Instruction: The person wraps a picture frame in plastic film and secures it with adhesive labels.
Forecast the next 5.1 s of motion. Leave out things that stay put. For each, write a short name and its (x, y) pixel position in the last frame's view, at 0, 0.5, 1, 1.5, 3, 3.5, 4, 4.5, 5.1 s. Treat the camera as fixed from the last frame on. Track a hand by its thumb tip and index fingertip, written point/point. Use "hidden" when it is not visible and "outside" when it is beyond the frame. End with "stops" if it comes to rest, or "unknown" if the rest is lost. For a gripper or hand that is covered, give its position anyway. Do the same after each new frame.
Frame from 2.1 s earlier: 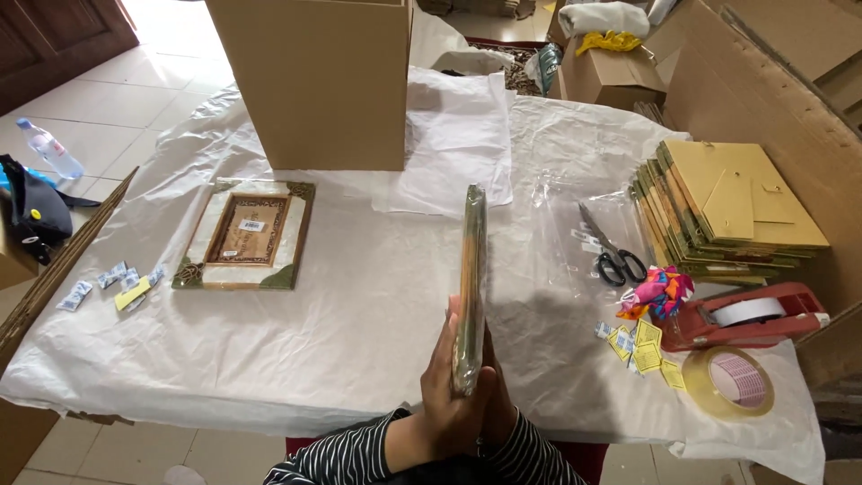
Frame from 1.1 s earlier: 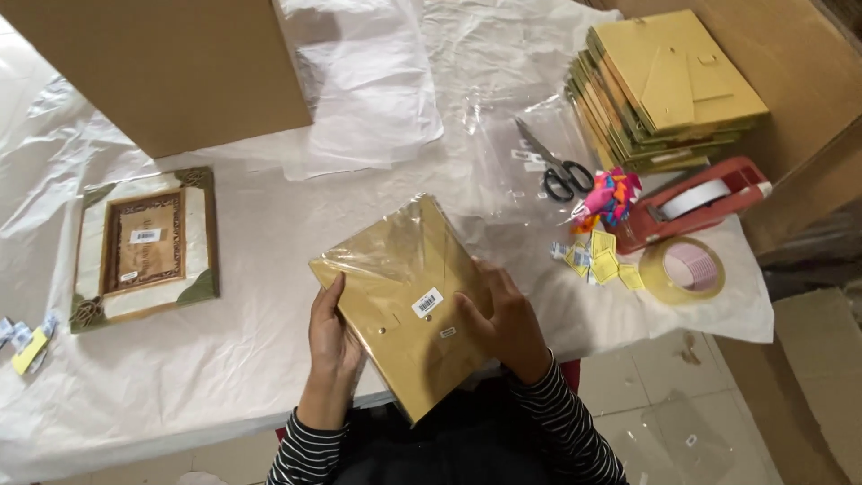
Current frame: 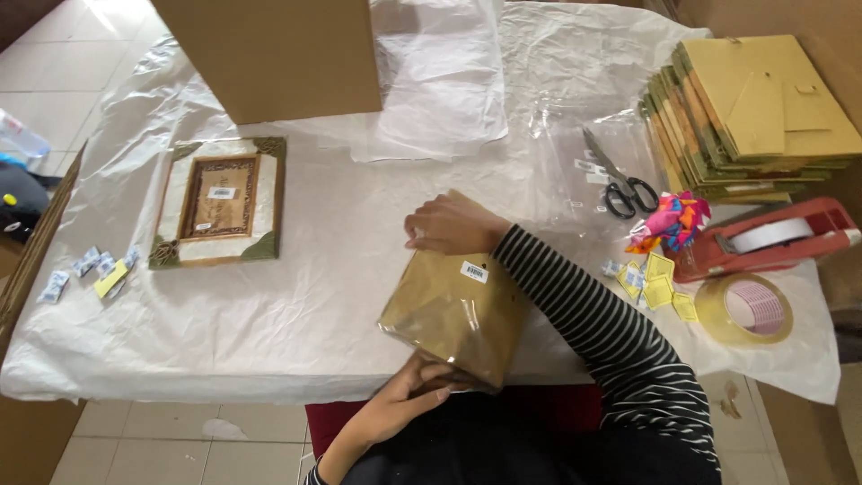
picture frame in clear plastic sleeve: (455, 296) (470, 290) (472, 290) (472, 289) (465, 289) (471, 292) (474, 299) (477, 299) (482, 289)
left hand: (447, 390)/(452, 364) (468, 445)/(497, 419) (443, 297)/(461, 268) (501, 284)/(521, 277) (499, 285)/(514, 278) (504, 288)/(515, 281) (495, 467)/(498, 427) (450, 457)/(452, 466) (478, 457)/(480, 461)
right hand: (406, 245)/(416, 235) (411, 266)/(418, 255) (464, 309)/(489, 309) (475, 306)/(490, 313) (470, 390)/(489, 388) (486, 447)/(488, 403) (517, 446)/(528, 459) (541, 445)/(539, 453) (576, 433)/(576, 437)

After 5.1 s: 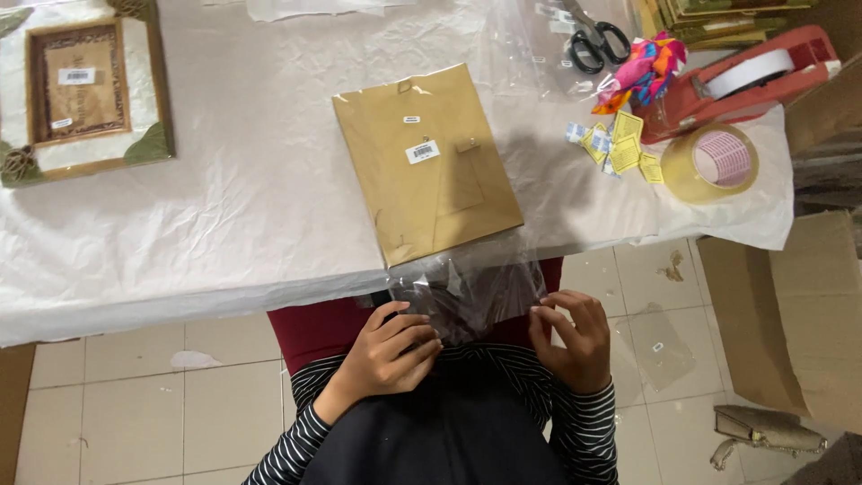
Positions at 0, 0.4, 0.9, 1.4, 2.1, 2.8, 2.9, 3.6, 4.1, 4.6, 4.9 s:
white and blue silica gel packet: hidden hidden (600, 138) (622, 148) (592, 177) (590, 179) (591, 181) (622, 211) (471, 360) (455, 268) (457, 246)
yellow printed paper label: hidden hidden hidden hidden (633, 156) (622, 159) (621, 160) (620, 174) stops
left hand: (436, 343)/(438, 347) (434, 343)/(447, 338) (427, 337)/(438, 335) (431, 332)/(437, 339) (432, 331)/(437, 340) (436, 330)/(436, 336) (439, 326)/(443, 330) (439, 327)/(446, 323) (443, 326)/(444, 322) (442, 335)/(449, 331) (441, 336)/(449, 334)
right hand: (536, 307)/(536, 311) (615, 215)/(626, 205) (598, 165)/(623, 138) (639, 160)/(660, 138) (587, 180)/(603, 174) (585, 183)/(609, 175) (586, 189)/(606, 182) (602, 195)/(618, 204) (472, 383)/(479, 369) (458, 331)/(464, 268) (459, 308)/(470, 253)

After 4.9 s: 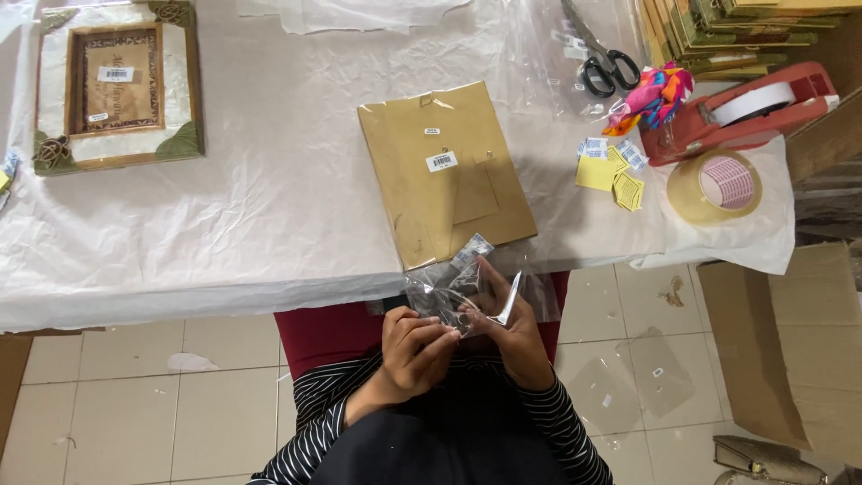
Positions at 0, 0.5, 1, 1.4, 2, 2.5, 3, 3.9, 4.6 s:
white and blue silica gel packet: (471, 252) (476, 234) (474, 220) (476, 213) stops
yellow printed paper label: (628, 191) (628, 191) (628, 191) (628, 191) (628, 184) (629, 184) (508, 360) (473, 239) (465, 220)
left hand: (453, 337)/(462, 335) (454, 333)/(463, 332) (451, 329)/(455, 325) (453, 328)/(454, 326) (447, 324)/(453, 324) (447, 322)/(451, 323) (448, 319)/(449, 319) (451, 326)/(455, 328) (450, 322)/(454, 325)
right hand: (470, 312)/(482, 260) (447, 298)/(481, 236) (447, 298)/(467, 248) (492, 405)/(471, 359) (587, 220)/(615, 201) (594, 218)/(628, 197) (534, 449)/(531, 377) (436, 348)/(476, 265) (434, 342)/(463, 261)

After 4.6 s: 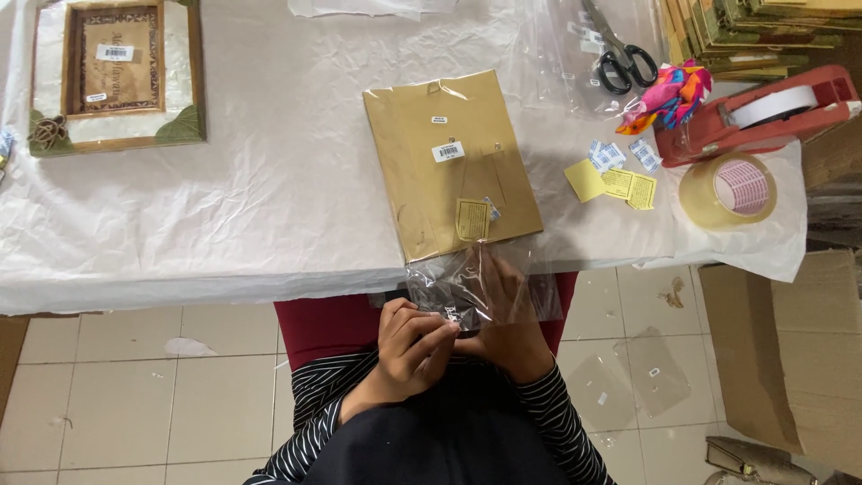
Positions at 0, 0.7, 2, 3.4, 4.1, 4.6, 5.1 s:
left hand: (453, 326)/(458, 329) (418, 333)/(443, 320) (440, 297)/(448, 293) (449, 294)/(462, 280) (452, 292)/(456, 290) (462, 288)/(461, 292) (443, 289)/(456, 285)
right hand: (435, 343)/(467, 262) (561, 323)/(581, 284) (511, 270)/(510, 268) (505, 278)/(504, 255) (516, 274)/(529, 272) (508, 272)/(504, 266) (509, 273)/(497, 263)

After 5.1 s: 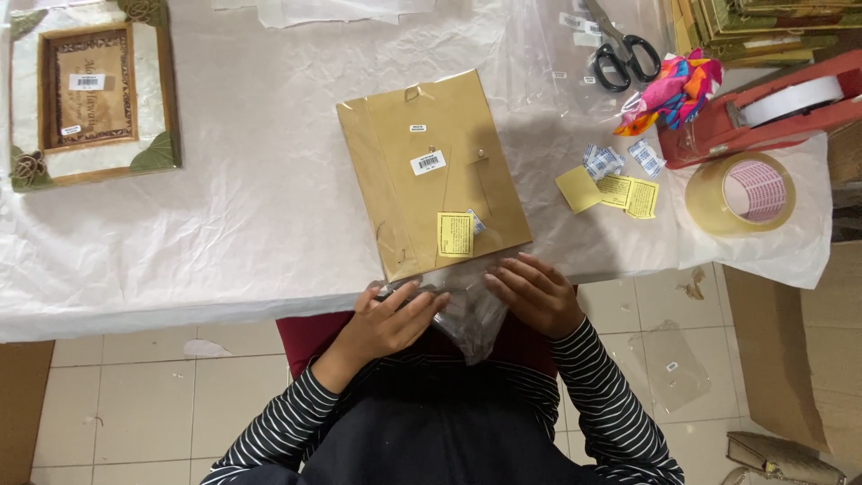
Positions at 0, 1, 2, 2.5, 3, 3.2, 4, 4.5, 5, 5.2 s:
left hand: (426, 308)/(439, 304) (435, 250)/(434, 240) (433, 244)/(430, 235) (435, 238)/(431, 233) (431, 229)/(428, 227) (430, 229)/(427, 224) (422, 240)/(418, 244) (421, 239)/(420, 233) (409, 264)/(403, 259) (410, 254)/(408, 253)
right hand: (495, 290)/(482, 279) (481, 235)/(488, 220) (475, 230)/(468, 223) (475, 226)/(468, 211) (469, 215)/(474, 217) (468, 218)/(471, 219) (472, 212)/(473, 218) stops

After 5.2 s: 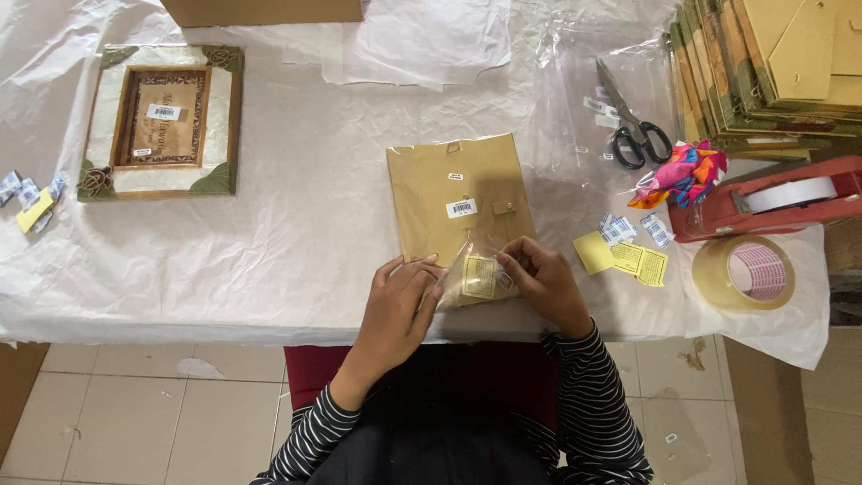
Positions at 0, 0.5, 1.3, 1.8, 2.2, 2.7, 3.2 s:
left hand: (444, 291)/(440, 290) (448, 269)/(447, 271) (442, 274)/(462, 247) (439, 277)/(459, 241) (436, 280)/(454, 236) (445, 280)/(458, 239) (439, 268)/(446, 236)
right hand: (499, 256)/(500, 262) (499, 253)/(504, 256) (501, 254)/(500, 245) (502, 259)/(473, 235) (505, 261)/(488, 227) (489, 265)/(467, 235) (493, 266)/(495, 228)

